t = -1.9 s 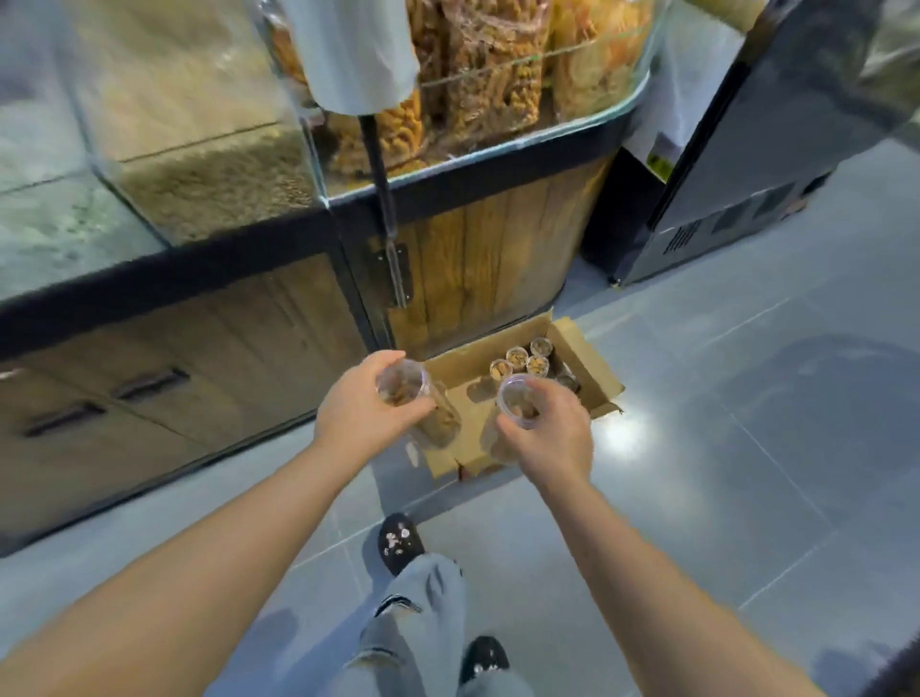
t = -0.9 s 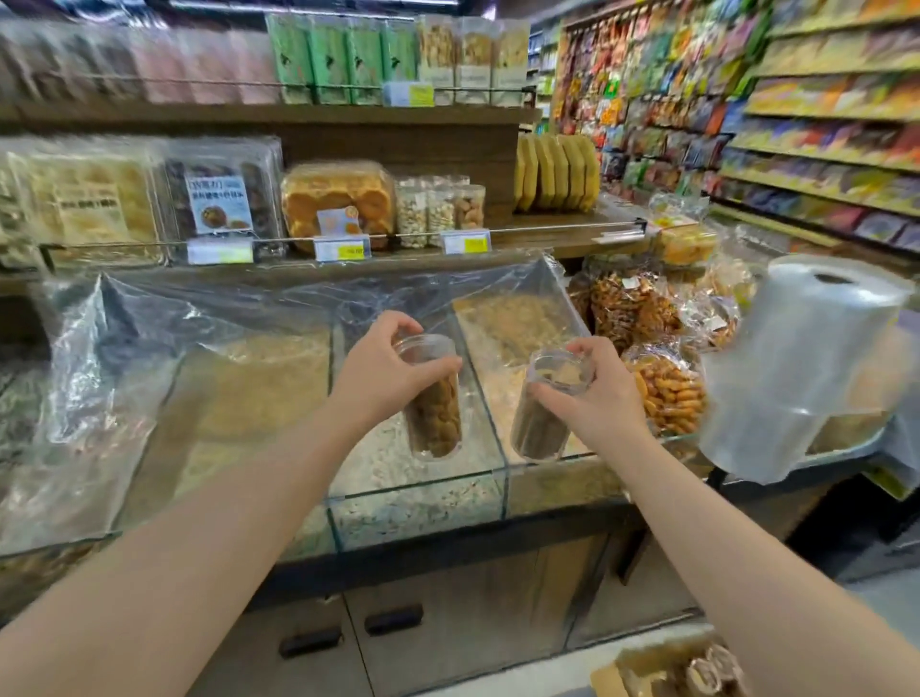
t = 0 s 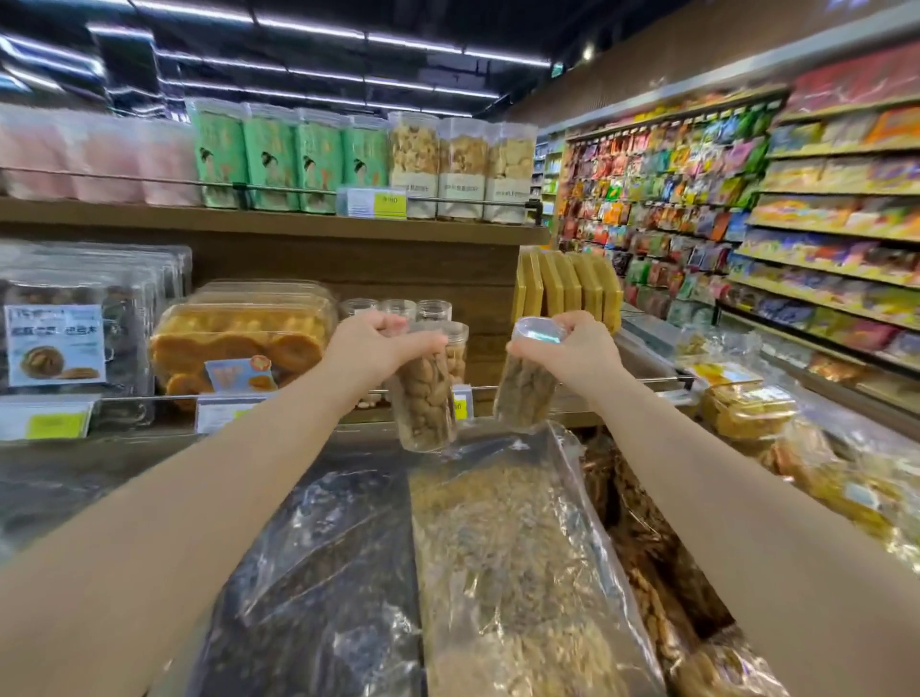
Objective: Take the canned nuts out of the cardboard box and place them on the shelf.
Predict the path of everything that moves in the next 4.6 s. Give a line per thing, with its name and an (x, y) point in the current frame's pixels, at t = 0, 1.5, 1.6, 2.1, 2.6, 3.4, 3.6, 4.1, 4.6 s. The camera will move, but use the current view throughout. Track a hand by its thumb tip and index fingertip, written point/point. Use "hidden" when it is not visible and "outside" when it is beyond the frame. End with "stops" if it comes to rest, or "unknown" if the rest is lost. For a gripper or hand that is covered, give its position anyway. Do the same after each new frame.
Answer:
clear jar of light brown nuts: (421, 395) (494, 342) (492, 362) stops
clear jar of dark nuts: (528, 375) hidden hidden (475, 313) stops
left hand: (447, 333)/(410, 318) (535, 304)/(509, 283) (530, 330)/(504, 317) (509, 352)/(500, 340) (461, 582)/(459, 565) unknown
right hand: (509, 337)/(552, 320) (555, 316)/(557, 307) (565, 320)/(565, 313) (549, 335)/(551, 330) (521, 520)/(535, 522) unknown

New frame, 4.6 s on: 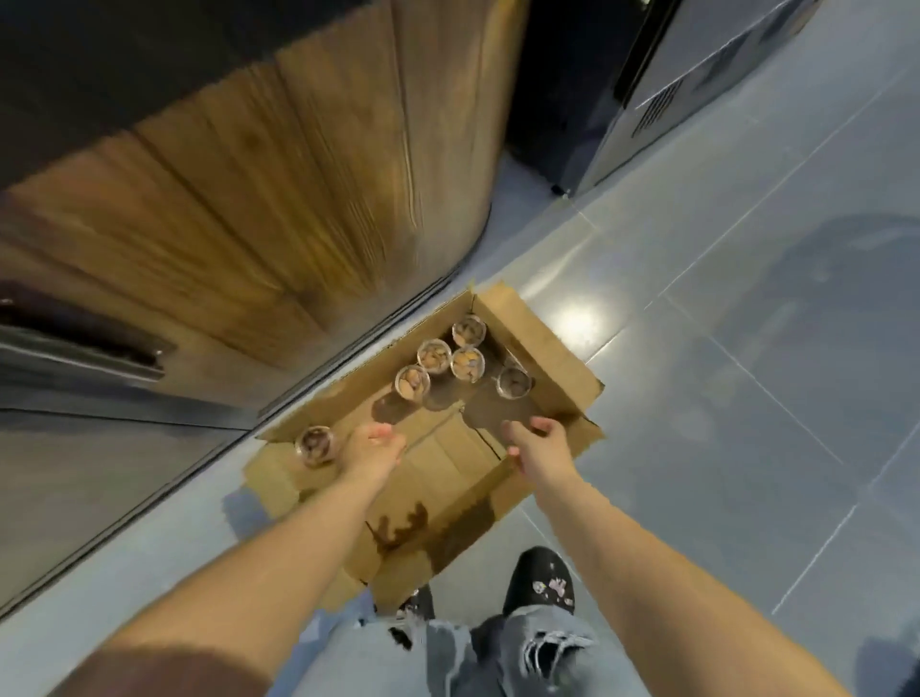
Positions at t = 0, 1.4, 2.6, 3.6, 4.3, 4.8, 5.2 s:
clear jar of pecans: (413, 385) (406, 414) hidden hidden hidden hidden hidden
clear jar of brown nuts: (512, 384) (501, 402) hidden hidden hidden hidden hidden
left hand: (401, 436)/(395, 431) (434, 417)/(390, 398) unknown
right hand: (502, 423)/(530, 425) (471, 411)/(510, 388) unknown

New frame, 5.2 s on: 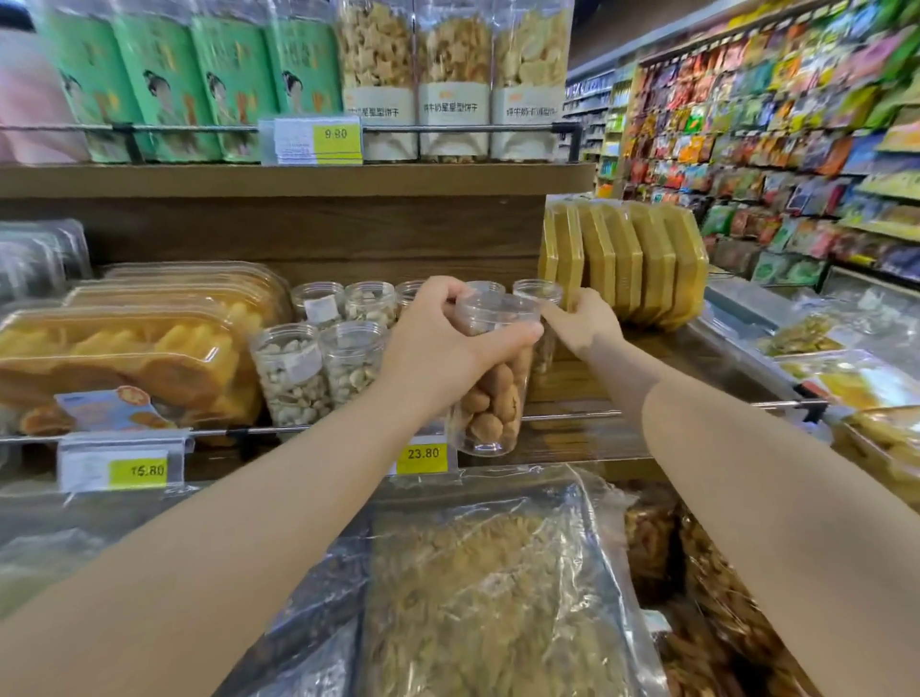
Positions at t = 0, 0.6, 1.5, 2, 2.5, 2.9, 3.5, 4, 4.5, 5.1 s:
clear jar of pecans: (494, 378) (574, 334) (562, 369) stops
clear jar of brown nuts: (536, 319) (537, 310) (538, 296) stops
left hand: (539, 325)/(484, 295) (631, 295)/(582, 268) outside/(464, 651) unknown
right hand: (533, 294)/(571, 296) (653, 327)/(661, 314) (611, 659)/(633, 625) unknown

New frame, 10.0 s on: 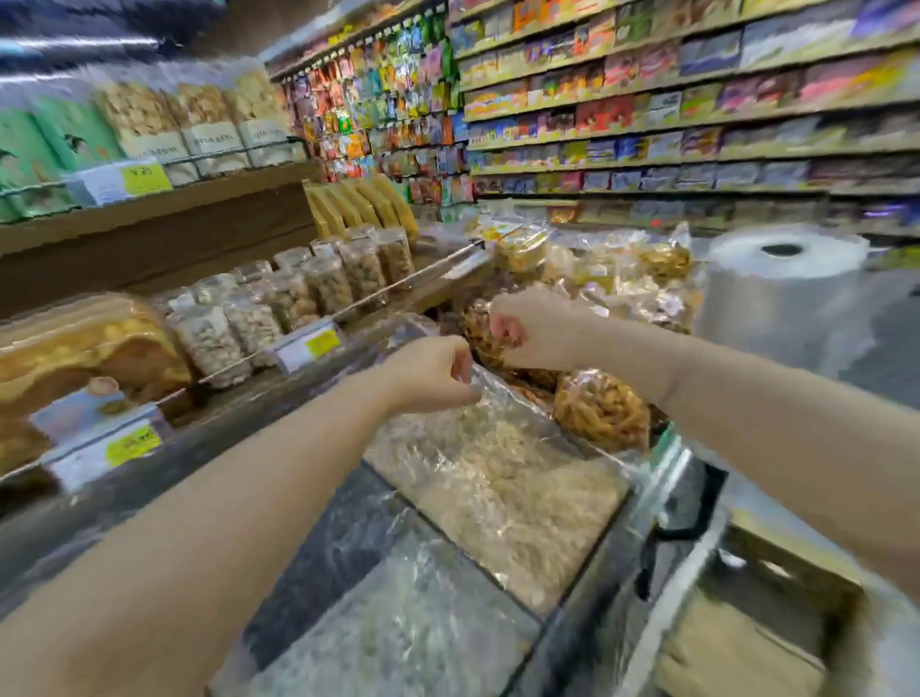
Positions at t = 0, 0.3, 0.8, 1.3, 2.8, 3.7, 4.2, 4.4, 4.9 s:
clear jar of round macadamia nuts: hidden hidden hidden (838, 638) (704, 655) (802, 613) (802, 613) (803, 619) (812, 606)
clear jar of tan nuts: hidden hidden (758, 564) (758, 564) (739, 562) (823, 598) (836, 609) (826, 610) (824, 597)
left hand: (478, 395)/(466, 383) (622, 572)/(613, 553) outside (872, 685)/(858, 693) (722, 695)/(685, 666) (776, 652)/(758, 647) (803, 664)/(768, 639) (784, 660)/(762, 632) (802, 648)/(769, 632)
right hand: (506, 355)/(500, 335) (714, 549)/(705, 525) outside outside (740, 584)/(729, 558) (831, 627)/(810, 592) (843, 634)/(820, 596) (828, 633)/(808, 598) (826, 618)/(809, 587)

